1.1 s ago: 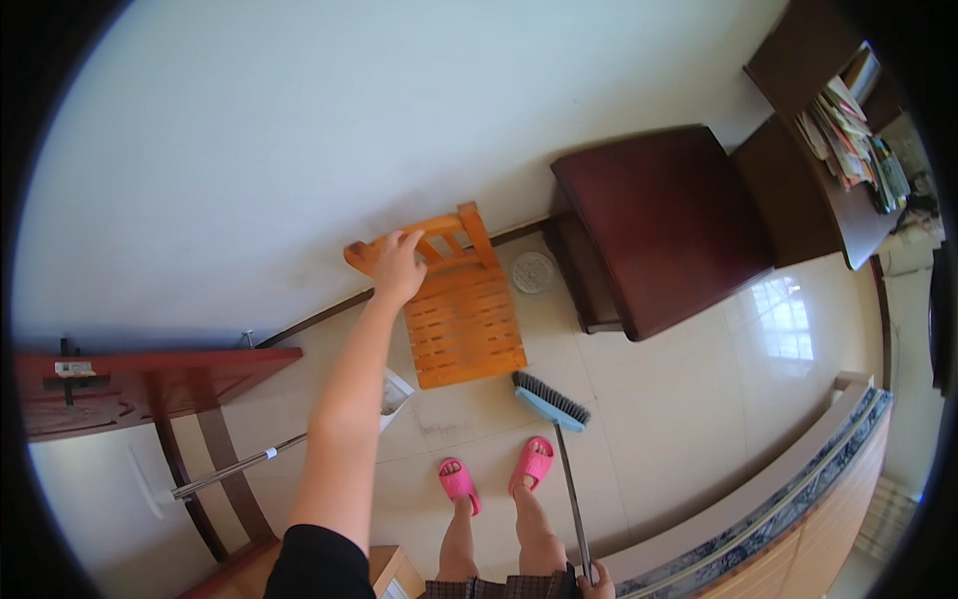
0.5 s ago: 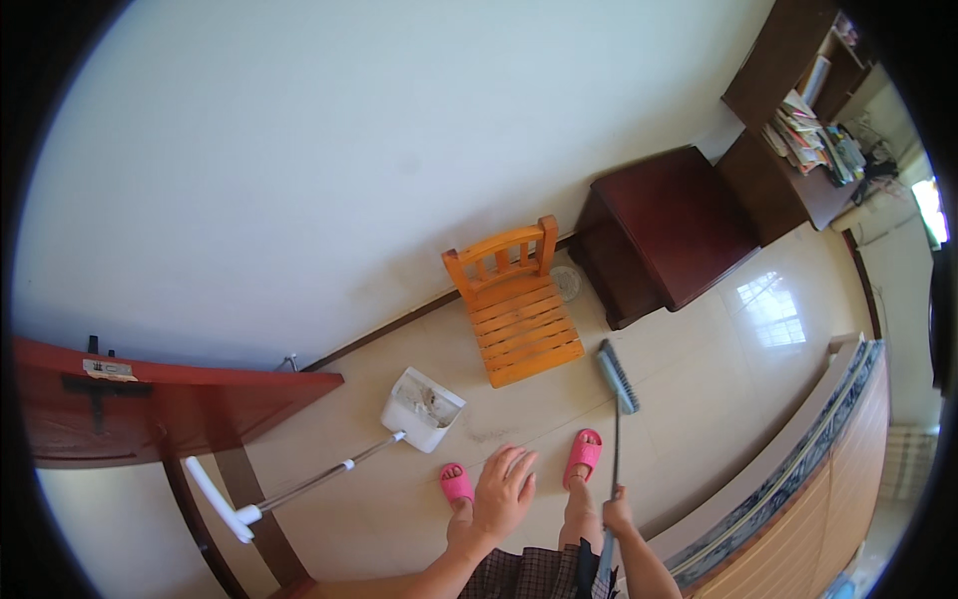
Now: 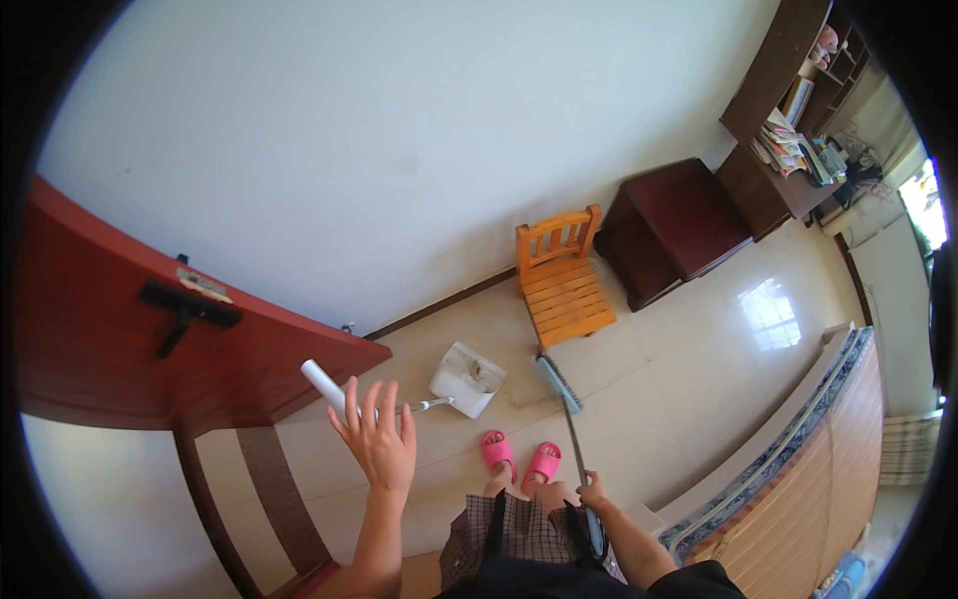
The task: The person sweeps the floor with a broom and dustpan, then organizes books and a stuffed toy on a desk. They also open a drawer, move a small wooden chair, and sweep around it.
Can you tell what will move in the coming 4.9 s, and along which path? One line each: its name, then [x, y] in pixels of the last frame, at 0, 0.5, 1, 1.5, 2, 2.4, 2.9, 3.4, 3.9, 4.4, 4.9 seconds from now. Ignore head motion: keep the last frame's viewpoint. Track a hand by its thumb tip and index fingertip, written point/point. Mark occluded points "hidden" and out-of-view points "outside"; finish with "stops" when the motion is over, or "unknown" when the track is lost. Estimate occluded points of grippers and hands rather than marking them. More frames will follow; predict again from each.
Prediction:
blue broom with metal handle: [560, 386] [612, 409] [568, 397] [520, 395] [496, 403] [562, 409] [648, 474] [547, 448] [704, 442] [636, 445] [486, 450]
white long-handled dustpan: [467, 380] [463, 383] [462, 388] [445, 396] stops
left hand: [405, 412]/[395, 390] [356, 371]/[333, 366] [308, 387]/[311, 394] [320, 381]/[321, 388] [324, 388]/[324, 394] [325, 369]/[325, 374] [324, 379]/[321, 380] [353, 375]/[347, 375] [346, 394]/[341, 386] [334, 397]/[329, 393] [344, 375]/[341, 371]
right hand: [577, 489]/[586, 472] [587, 468]/[596, 463] [530, 480]/[550, 460] [507, 510]/[521, 494] [476, 509]/[493, 487] [530, 525]/[542, 504] [577, 526]/[590, 519] [505, 556]/[521, 541] [640, 498]/[646, 493] [526, 506]/[555, 500] [417, 537]/[436, 532]

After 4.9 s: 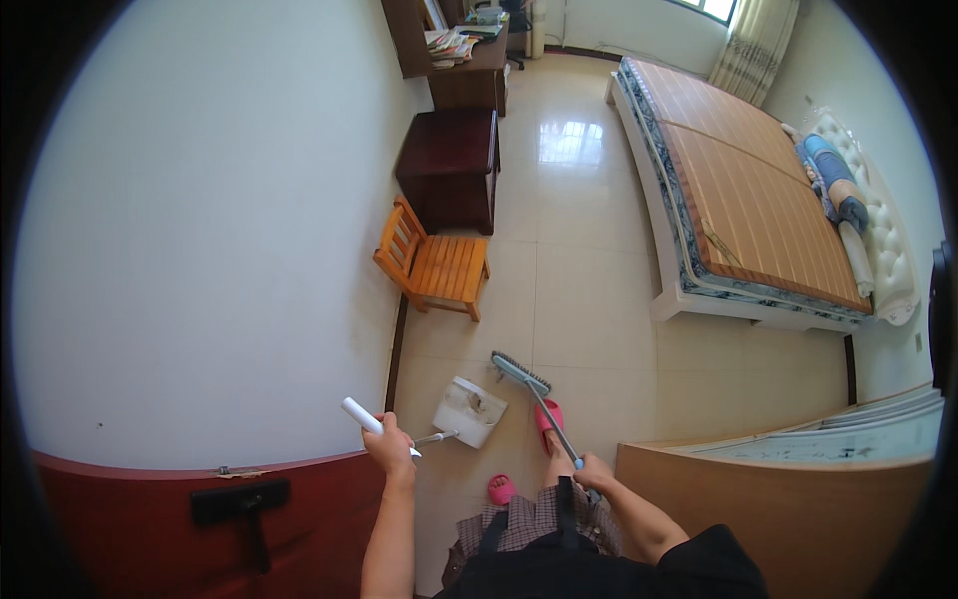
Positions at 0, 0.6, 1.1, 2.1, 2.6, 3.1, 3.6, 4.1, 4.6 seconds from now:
blue broom with metal handle: [522, 374] [584, 290] [574, 258] [505, 362] [485, 426] [522, 397] [476, 396] [472, 350] [458, 443]
white long-handled dustpan: [469, 413] [487, 397] [490, 364] [454, 461] [460, 466] [463, 468] [469, 462] [454, 464] [436, 511]
left hand: [387, 415]/[382, 417] [391, 419]/[384, 422] [396, 423]/[390, 426] [365, 469]/[373, 477] [366, 459]/[373, 468] [369, 497]/[374, 502] [370, 503]/[377, 510] [376, 534]/[385, 538] [373, 516]/[382, 520]
right hand: [576, 475]/[580, 458] [606, 385]/[611, 368] [585, 338]/[588, 327] [552, 451]/[555, 433] [563, 508]/[562, 488] [557, 489]/[563, 466] [571, 478]/[563, 454] [540, 434]/[536, 413] [586, 497]/[578, 478]

